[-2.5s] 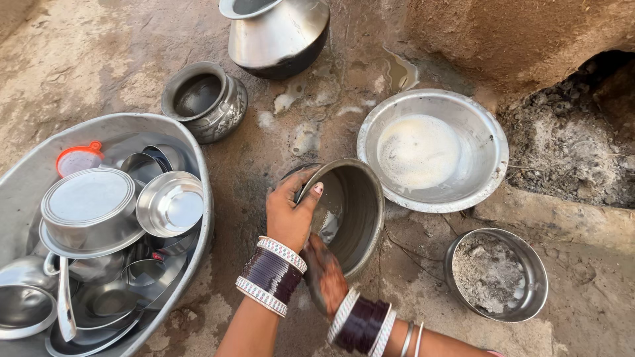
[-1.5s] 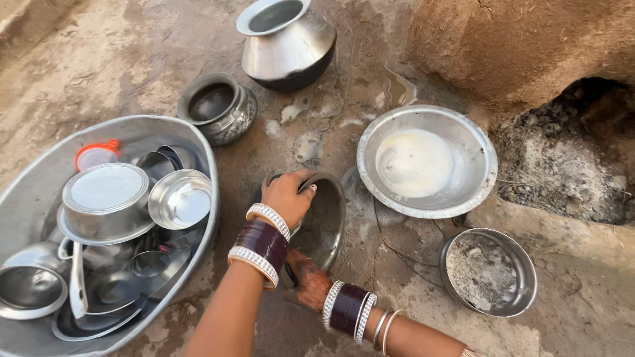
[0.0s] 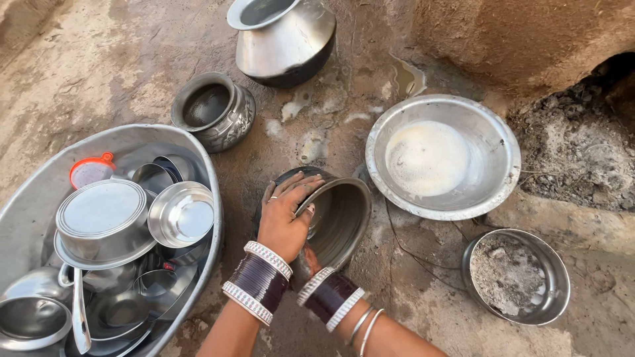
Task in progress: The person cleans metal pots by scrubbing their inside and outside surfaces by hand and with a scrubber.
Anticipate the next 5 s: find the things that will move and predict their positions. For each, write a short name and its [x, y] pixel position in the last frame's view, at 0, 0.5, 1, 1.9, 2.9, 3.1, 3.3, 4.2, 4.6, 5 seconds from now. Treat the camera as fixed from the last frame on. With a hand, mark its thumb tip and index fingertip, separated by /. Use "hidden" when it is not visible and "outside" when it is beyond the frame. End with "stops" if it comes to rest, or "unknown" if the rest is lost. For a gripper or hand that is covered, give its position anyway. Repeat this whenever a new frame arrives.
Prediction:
soot-blackened metal cooking pot: [319, 220] [314, 220] [317, 215] [302, 201] [327, 212] [332, 207] [337, 204] [338, 210] stops
dark scrubber: hidden [287, 259] [299, 263] [384, 182] [485, 213] [510, 246] [499, 274] [476, 256] [486, 252] [459, 232]
left hand: [311, 208]/[320, 182] [296, 207]/[299, 180] [296, 199]/[296, 172] [254, 181]/[258, 193] [295, 170]/[293, 180] [307, 158]/[302, 172] [311, 152]/[305, 163] [311, 163]/[307, 172] [309, 163]/[304, 176] [331, 176]/[322, 186]
right hand: [289, 267]/[279, 252] [288, 261]/[285, 242] [297, 263]/[291, 257] [391, 163]/[385, 161] [489, 179]/[474, 188] [503, 219]/[508, 223] [489, 266]/[497, 261] [479, 273]/[493, 250] [486, 267]/[502, 242] [456, 239]/[468, 212]

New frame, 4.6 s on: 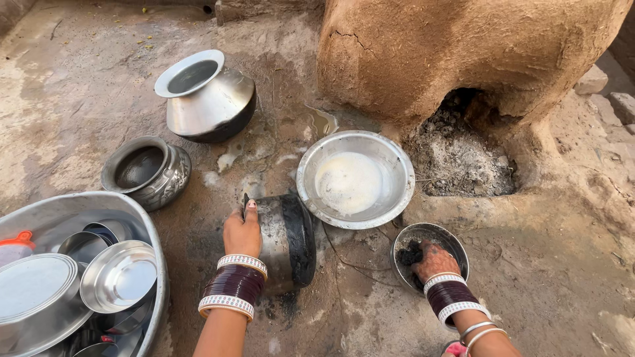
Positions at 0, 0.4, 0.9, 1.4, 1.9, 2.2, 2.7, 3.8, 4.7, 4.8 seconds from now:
soot-blackened metal cooking pot: [282, 242] [283, 243] [278, 234] [274, 234] [280, 249] [273, 233] [278, 243] [274, 243] [284, 272] [279, 278]
dark scrubber: [412, 255] [383, 239] [307, 225] [258, 211] [258, 205] [260, 219] [263, 205] [257, 223] [257, 226] [257, 247]
left hand: [251, 203]/[248, 216] [272, 211]/[266, 222] [253, 213]/[260, 235] [238, 215]/[253, 255] [246, 243]/[254, 285] [239, 204]/[249, 235] [244, 216]/[250, 252] [240, 222]/[253, 242] [256, 245]/[261, 260] [230, 230]/[251, 231]
right hand: [414, 267]/[422, 244] [381, 245]/[387, 223] [308, 242]/[307, 207] [262, 244]/[254, 210] [266, 211]/[266, 210] [268, 247]/[259, 217] [265, 210]/[267, 201] [262, 244]/[258, 210] [249, 248]/[248, 215] [254, 279]/[250, 236]

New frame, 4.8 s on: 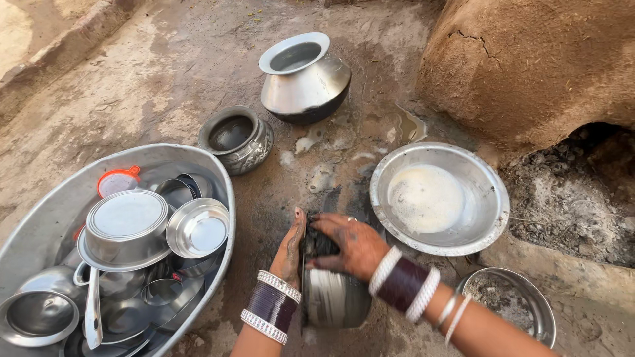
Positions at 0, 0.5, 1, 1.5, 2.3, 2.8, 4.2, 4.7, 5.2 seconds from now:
soot-blackened metal cooking pot: [335, 278] [343, 209] [347, 225] [349, 207] [332, 256] [342, 218] [342, 228] [344, 223] [341, 240]
dark scrubber: [321, 241] [331, 209] [339, 182] [332, 214] [324, 226] hidden [336, 183] [331, 212] [334, 198]
left hand: [300, 218]/[317, 222] [308, 203]/[315, 243] [314, 221]/[316, 248] [322, 185]/[318, 221] [301, 211]/[311, 221] [309, 205]/[308, 244] [308, 230]/[303, 263] [316, 197]/[319, 234] [305, 236]/[303, 253]
right hand: [313, 273]/[317, 227] [332, 239]/[324, 199] [329, 195]/[337, 183] [349, 247]/[333, 207] [326, 248]/[320, 211] [323, 254]/[322, 211] [331, 200]/[342, 174] [332, 258]/[340, 199] [327, 233]/[339, 198]

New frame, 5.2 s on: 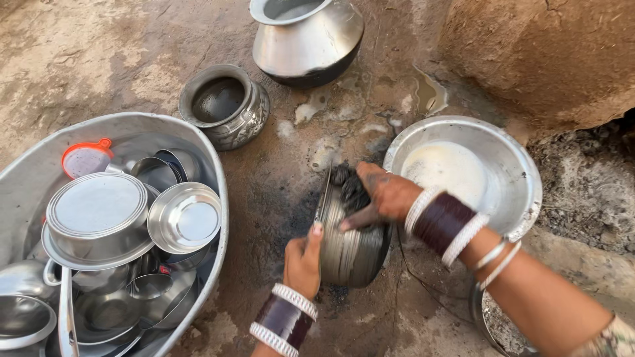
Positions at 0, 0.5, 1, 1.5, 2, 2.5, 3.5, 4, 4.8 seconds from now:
soot-blackened metal cooking pot: [355, 232] [357, 229] [351, 216] [360, 215] [356, 199] [354, 220] [347, 231] [345, 205] [349, 207]
dark scrubber: [350, 187] [347, 189] [343, 193] [352, 157] [342, 197] [349, 168] [344, 192] [331, 205] [336, 189]
left hand: [314, 230]/[310, 244] [321, 212]/[324, 243] [323, 181]/[322, 221] [324, 191]/[324, 227] [324, 163]/[336, 192] [317, 205]/[312, 227] [326, 223]/[339, 227] [306, 180]/[313, 226] [310, 164]/[307, 197]
right hand: [345, 233]/[355, 184] [341, 228]/[350, 162] [342, 234]/[344, 158] [343, 176]/[361, 142] [339, 246]/[350, 170] [337, 194]/[360, 146] [333, 224]/[349, 166] [341, 252]/[323, 213] [349, 244]/[336, 200]

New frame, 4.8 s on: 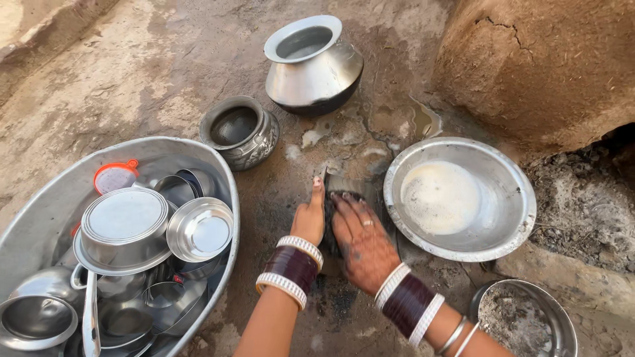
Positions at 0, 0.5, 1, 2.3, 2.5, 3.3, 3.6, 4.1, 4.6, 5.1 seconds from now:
soot-blackened metal cooking pot: [351, 220] [347, 240] [355, 217] [355, 227] [353, 251] [354, 218] [353, 244] [353, 275] [359, 228] [361, 240]
dark scrubber: [338, 201] [335, 193] [342, 210] [340, 232] [349, 210] [342, 236] [350, 190] [341, 251] [342, 232] [353, 195]
left hand: [316, 179]/[312, 211] [308, 216]/[319, 250] [317, 185]/[319, 215] [319, 215]/[314, 252] [314, 239]/[311, 275] [325, 189]/[334, 224] [320, 227]/[325, 263] [329, 208]/[340, 205] [327, 213]/[331, 254] [326, 234]/[321, 272]
right hand: [350, 253]/[339, 212] [324, 216]/[345, 174] [359, 257]/[342, 220] [351, 269]/[334, 227] [345, 243]/[352, 189] [339, 268]/[349, 203] [344, 216]/[357, 173] [347, 268]/[344, 234] [348, 261]/[351, 194] [348, 212]/[350, 178]

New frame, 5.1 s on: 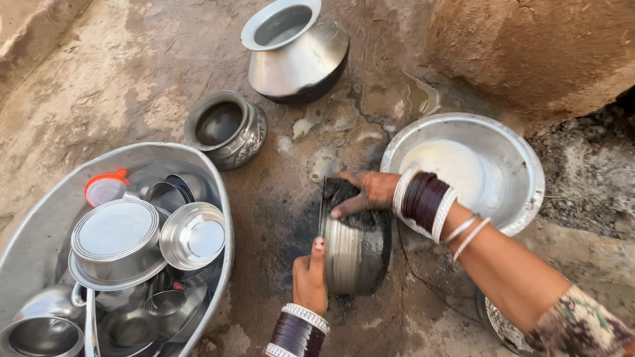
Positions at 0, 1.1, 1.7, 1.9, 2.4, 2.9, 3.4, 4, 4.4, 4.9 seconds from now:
soot-blackened metal cooking pot: [355, 240] [351, 243] [353, 230] [348, 228] [350, 244] [357, 215] [349, 243] [348, 227] [338, 251] [341, 224]
dark scrubber: [343, 194] [344, 194] [342, 193] [341, 192] [339, 191] [347, 189] [354, 188] [342, 198] [333, 207] [315, 245]
left hand: [318, 238]/[317, 276] [314, 260]/[319, 268] [319, 220]/[333, 253] [304, 236]/[325, 265] [310, 242]/[309, 277] [322, 182]/[319, 220] [317, 248]/[320, 269] [322, 219]/[327, 242] [293, 259]/[297, 292] [299, 218]/[315, 254]
right hand: [337, 213]/[340, 176] [335, 207]/[347, 175] [333, 307]/[323, 258] [331, 279]/[320, 228] [326, 203]/[345, 171] [349, 261]/[335, 216] [350, 197]/[367, 178] [362, 287]/[327, 248] [327, 227]/[338, 187] [327, 273]/[314, 216]

